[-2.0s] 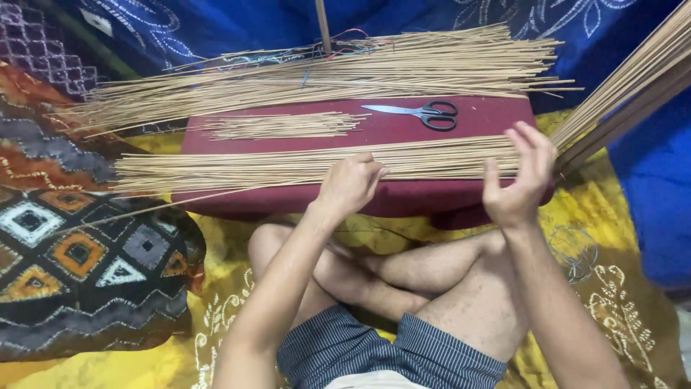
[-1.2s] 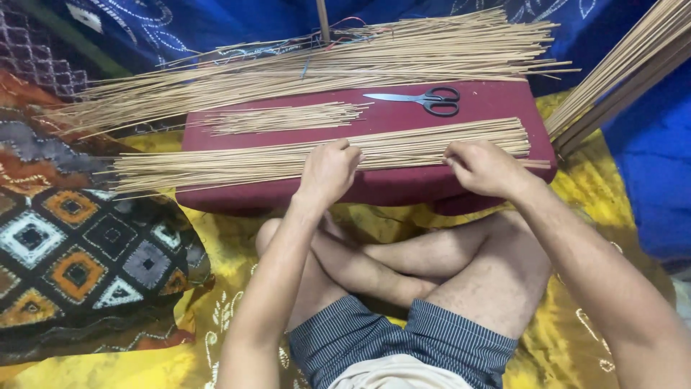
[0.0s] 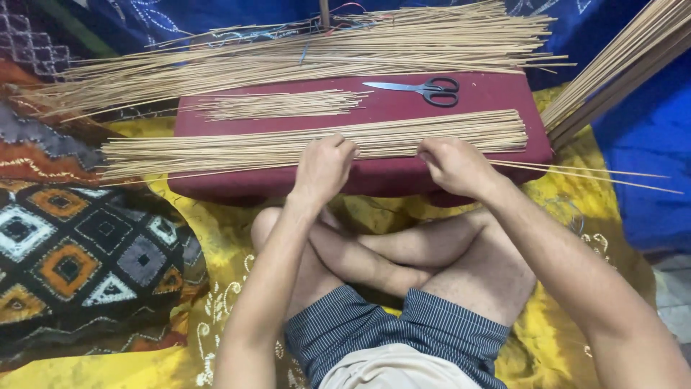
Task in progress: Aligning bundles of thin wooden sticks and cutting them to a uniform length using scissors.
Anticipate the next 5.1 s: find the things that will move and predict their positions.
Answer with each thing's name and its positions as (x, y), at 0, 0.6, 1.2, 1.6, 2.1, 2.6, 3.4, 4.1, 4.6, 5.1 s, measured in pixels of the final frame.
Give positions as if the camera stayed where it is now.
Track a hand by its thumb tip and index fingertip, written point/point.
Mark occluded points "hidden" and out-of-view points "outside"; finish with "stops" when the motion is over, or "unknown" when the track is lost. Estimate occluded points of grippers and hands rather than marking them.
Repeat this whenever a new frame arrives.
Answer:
pair of thin wooden sticks: (437, 158) (473, 179) (496, 191) (485, 187) (476, 190) (451, 199) (429, 201) (430, 203) (427, 207) (413, 202)
left hand: (350, 154)/(352, 154) (360, 159)/(361, 162) (314, 132)/(312, 132) (294, 117)/(290, 116) (314, 124)/(314, 112) (312, 132)/(322, 123) (350, 141)/(359, 125) (351, 140)/(358, 127) (349, 134)/(361, 128) (355, 134)/(367, 131)
right hand: (428, 159)/(420, 156) (402, 167)/(394, 166) (425, 168)/(415, 171) (431, 165)/(421, 168) (430, 167)/(421, 172) (410, 173)/(402, 181) (390, 165)/(384, 170) (389, 170)/(383, 174) (390, 162)/(384, 171) (438, 98)/(438, 89)

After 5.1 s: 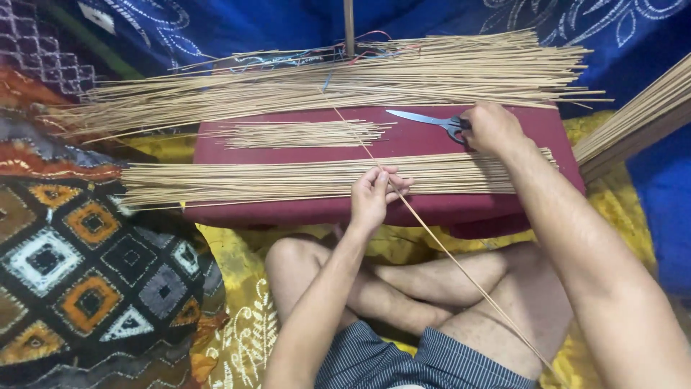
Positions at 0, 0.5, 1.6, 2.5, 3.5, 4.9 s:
black-handled scissors: (447, 124) (453, 139) (433, 162) (428, 158) (453, 135) (453, 135)
pair of thin wooden sticks: (441, 245) (441, 241) (436, 248) (453, 278) (457, 279) (492, 199)
left hand: (382, 172)/(394, 169) (388, 169)/(402, 165) (397, 173)/(406, 169) (397, 173)/(407, 170) (377, 164)/(389, 158) (357, 196)/(359, 198)
right hand: (465, 136)/(466, 126) (466, 159)/(473, 148) (435, 185)/(471, 164) (444, 159)/(463, 150) (428, 185)/(428, 181) (459, 202)/(452, 199)

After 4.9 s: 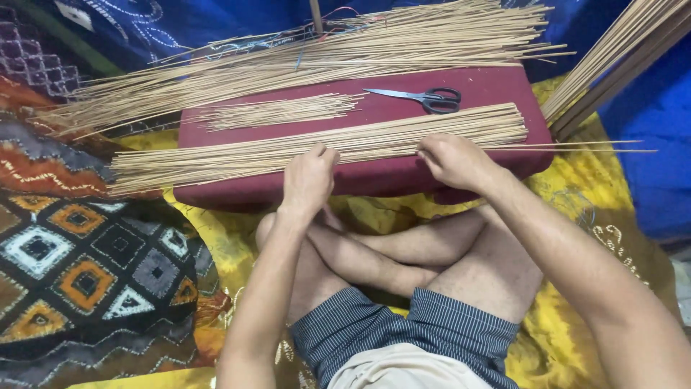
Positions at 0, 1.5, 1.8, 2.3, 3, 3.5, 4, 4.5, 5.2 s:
pair of thin wooden sticks: (459, 149) (325, 141) (324, 133) (324, 132) hidden hidden hidden hidden hidden
left hand: (330, 160)/(333, 162) (356, 145)/(364, 143) (376, 128)/(380, 132) (377, 133)/(377, 130) (371, 140)/(379, 133) (328, 140)/(324, 128) (314, 133)/(310, 123) (313, 132)/(310, 125) (313, 136)/(312, 131)
right hand: (428, 156)/(422, 155) (505, 129)/(501, 124) (523, 112)/(522, 103) (522, 114)/(523, 105) (514, 123)/(527, 106) (445, 101)/(452, 81) (358, 72)/(357, 67) (355, 65)/(358, 63) (391, 65)/(390, 64)

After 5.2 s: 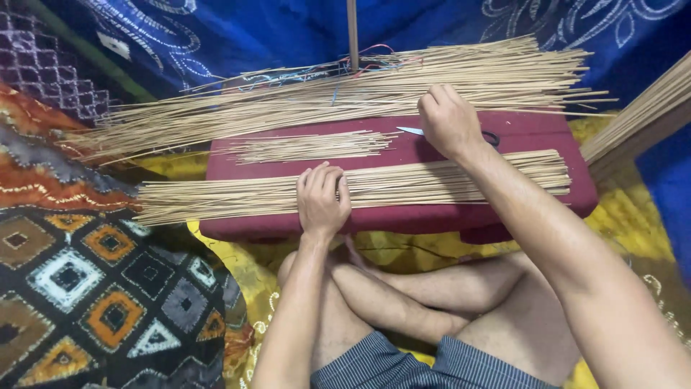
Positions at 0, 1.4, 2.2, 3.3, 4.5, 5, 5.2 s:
pair of thin wooden sticks: hidden (331, 202) (344, 214) (346, 209) (299, 196) (316, 214) (313, 217)
left hand: (344, 178)/(343, 173) (379, 193)/(378, 187) (412, 188)/(423, 190) (415, 208)/(419, 204) (408, 195)/(409, 191) (421, 201)/(417, 209) (421, 204)/(413, 215)
right hand: (426, 109)/(427, 108) (506, 178)/(503, 174) (569, 174)/(577, 164) (571, 208)/(574, 198) (519, 190)/(526, 180) stops

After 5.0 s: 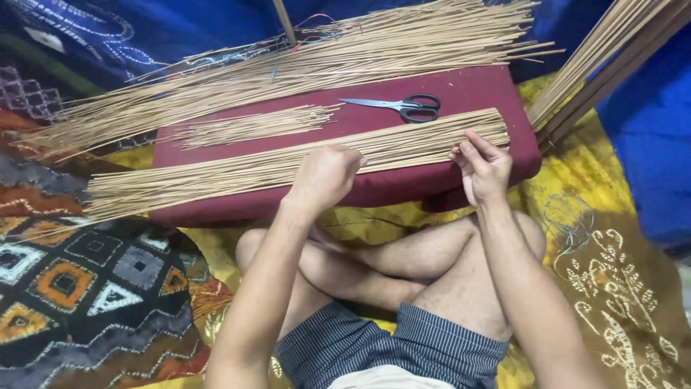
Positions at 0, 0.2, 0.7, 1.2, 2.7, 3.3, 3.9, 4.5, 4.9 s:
pair of thin wooden sticks: (259, 187) (256, 191) (254, 192) (249, 192) (295, 177) (354, 162) (423, 160) (449, 175) (454, 188)
left hand: (354, 164)/(352, 172) (355, 167)/(349, 179) (353, 170)/(350, 184) (349, 171)/(350, 184) (333, 162)/(333, 167) (319, 165)/(318, 164) (323, 164)/(323, 163) (346, 171)/(346, 172) (345, 171)/(346, 172)
right hand: (465, 146)/(471, 132) (462, 149)/(469, 134) (461, 148)/(467, 136) (462, 147)/(468, 137) (408, 163)/(406, 160) (425, 157)/(420, 154) (424, 165)/(417, 159) (392, 174)/(386, 169) (376, 181)/(375, 173)

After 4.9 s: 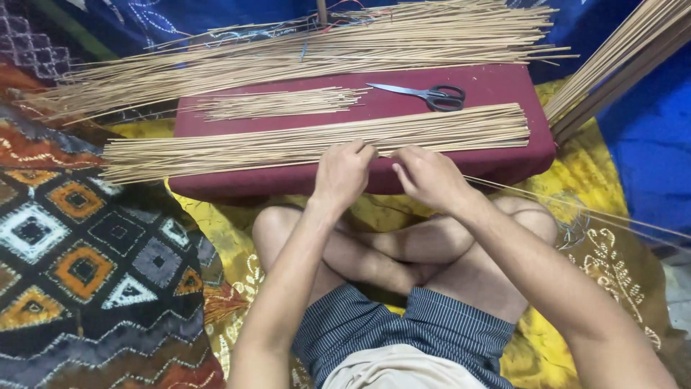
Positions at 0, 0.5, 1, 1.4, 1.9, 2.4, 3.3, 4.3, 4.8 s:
black-handled scissors: (426, 95) (426, 95) (426, 95) (426, 95) (426, 95) (421, 93) (410, 117) (393, 118) (391, 118)
pair of thin wooden sticks: (475, 180) (472, 183) (455, 189) (451, 203) (428, 194) (409, 183) (417, 190) (418, 197) (418, 196)
left hand: (366, 157)/(367, 158) (329, 146)/(328, 149) (360, 143)/(364, 131) (348, 129)/(357, 118) (347, 131)/(360, 123) (355, 136)/(368, 129) (362, 132)/(374, 126) (365, 137)/(376, 127) (369, 135)/(379, 130)
right hand: (399, 169)/(396, 161) (422, 172)/(416, 171) (417, 165)/(407, 167) (409, 173)/(402, 176) (408, 160)/(402, 157) (444, 105)/(446, 97) (413, 140)/(448, 130) (404, 135)/(426, 123) (413, 121)/(431, 113)

